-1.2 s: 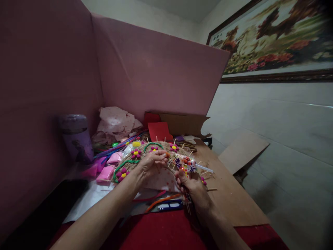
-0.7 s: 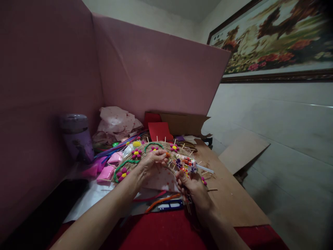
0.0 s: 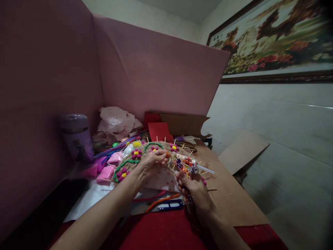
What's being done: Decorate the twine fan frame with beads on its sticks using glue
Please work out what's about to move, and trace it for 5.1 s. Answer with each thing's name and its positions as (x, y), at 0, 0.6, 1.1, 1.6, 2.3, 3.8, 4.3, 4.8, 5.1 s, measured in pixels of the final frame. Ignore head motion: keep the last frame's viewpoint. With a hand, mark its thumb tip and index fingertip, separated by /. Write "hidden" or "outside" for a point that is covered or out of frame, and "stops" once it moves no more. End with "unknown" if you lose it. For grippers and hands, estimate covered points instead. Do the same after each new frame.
floral-patterned hot glue gun: (188, 166) (188, 166) (188, 165) (187, 164) (187, 164) (219, 153) (208, 165) (208, 165) (211, 168)
small orange bead: (168, 156) (168, 155) (167, 155) (168, 156) (168, 157) (167, 155) (167, 155) (165, 153) (159, 142)
left hand: (167, 157)/(167, 153) (167, 156)/(167, 153) (167, 156)/(166, 152) (167, 157)/(167, 154) (168, 158)/(167, 154) (166, 157)/(165, 153) (165, 156)/(164, 152) (165, 154)/(163, 150) (158, 144)/(157, 139)
right hand: (178, 171)/(178, 181) (178, 172)/(178, 183) (178, 171)/(179, 181) (180, 169)/(181, 183) (178, 170)/(179, 181) (215, 160)/(216, 161) (216, 170)/(207, 162) (213, 169)/(207, 161) (208, 157)/(205, 151)

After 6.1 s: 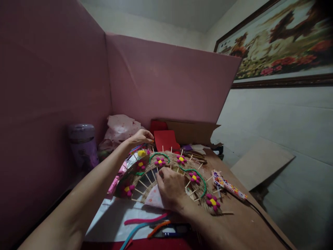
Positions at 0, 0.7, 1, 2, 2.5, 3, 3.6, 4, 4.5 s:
left hand: (153, 143)/(154, 139) (153, 147)/(153, 144) (153, 147)/(154, 145) (153, 148)/(155, 145) (154, 147)/(155, 145) (154, 146)/(154, 146) stops

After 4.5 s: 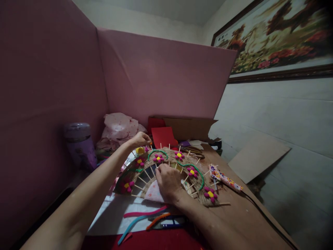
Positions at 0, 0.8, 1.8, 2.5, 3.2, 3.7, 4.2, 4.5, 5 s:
left hand: (151, 144)/(151, 144) (151, 144)/(151, 144) (151, 144)/(151, 145) (151, 144)/(151, 145) (145, 126)/(144, 124) (135, 122)/(131, 126) (131, 129)/(132, 127) (148, 128)/(147, 129) (144, 115)/(149, 117)
right hand: (158, 169)/(159, 173) (158, 169)/(159, 173) (158, 169)/(159, 172) (158, 170)/(159, 173) (157, 170)/(158, 173) outside outside outside (146, 213)/(148, 218)

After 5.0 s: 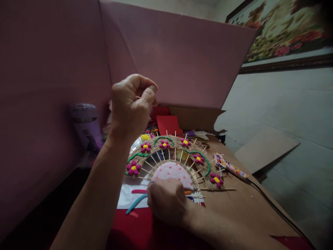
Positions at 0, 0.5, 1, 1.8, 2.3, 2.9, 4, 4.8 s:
light blue pipe cleaner: (139, 199) (139, 199) (139, 194) (167, 166) (161, 172) (192, 148) (193, 139) (195, 141)
pink pipe cleaner: (143, 192) (143, 192) (141, 191) (165, 165) (157, 193) stops
left hand: (155, 89)/(160, 90) (147, 78)/(153, 89) (157, 78)/(161, 98) (180, 114)/(173, 123) (178, 121)/(173, 127) (196, 138)/(192, 143) (193, 141)/(193, 143) (198, 139)/(194, 139)
right hand: (152, 191)/(154, 196) (153, 194)/(155, 195) (151, 194)/(153, 198) (166, 162)/(168, 162) (159, 171)/(162, 169) (187, 149)/(189, 151) (186, 148)/(184, 154) (188, 148)/(185, 147)

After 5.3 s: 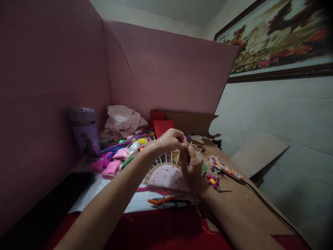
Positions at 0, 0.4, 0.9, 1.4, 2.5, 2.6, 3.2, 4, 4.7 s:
light blue pipe cleaner: (187, 142) (185, 142) (183, 143) (185, 144) (183, 143) (184, 143) (183, 148) (187, 149) (187, 149)
left hand: (187, 146)/(186, 145) (192, 145)/(186, 144) (185, 147)/(180, 148) (184, 144)/(184, 144) (183, 144)/(183, 144) (185, 144)/(184, 144) (177, 151)/(180, 154) (185, 148)/(185, 149) (183, 149)/(186, 153)
right hand: (182, 150)/(181, 154) (184, 150)/(180, 150) (182, 150)/(178, 148) (186, 148)/(183, 144) (185, 147)/(183, 146) (185, 147)/(183, 146) (186, 155)/(182, 154) (189, 154)/(185, 152) (190, 153)/(187, 153)

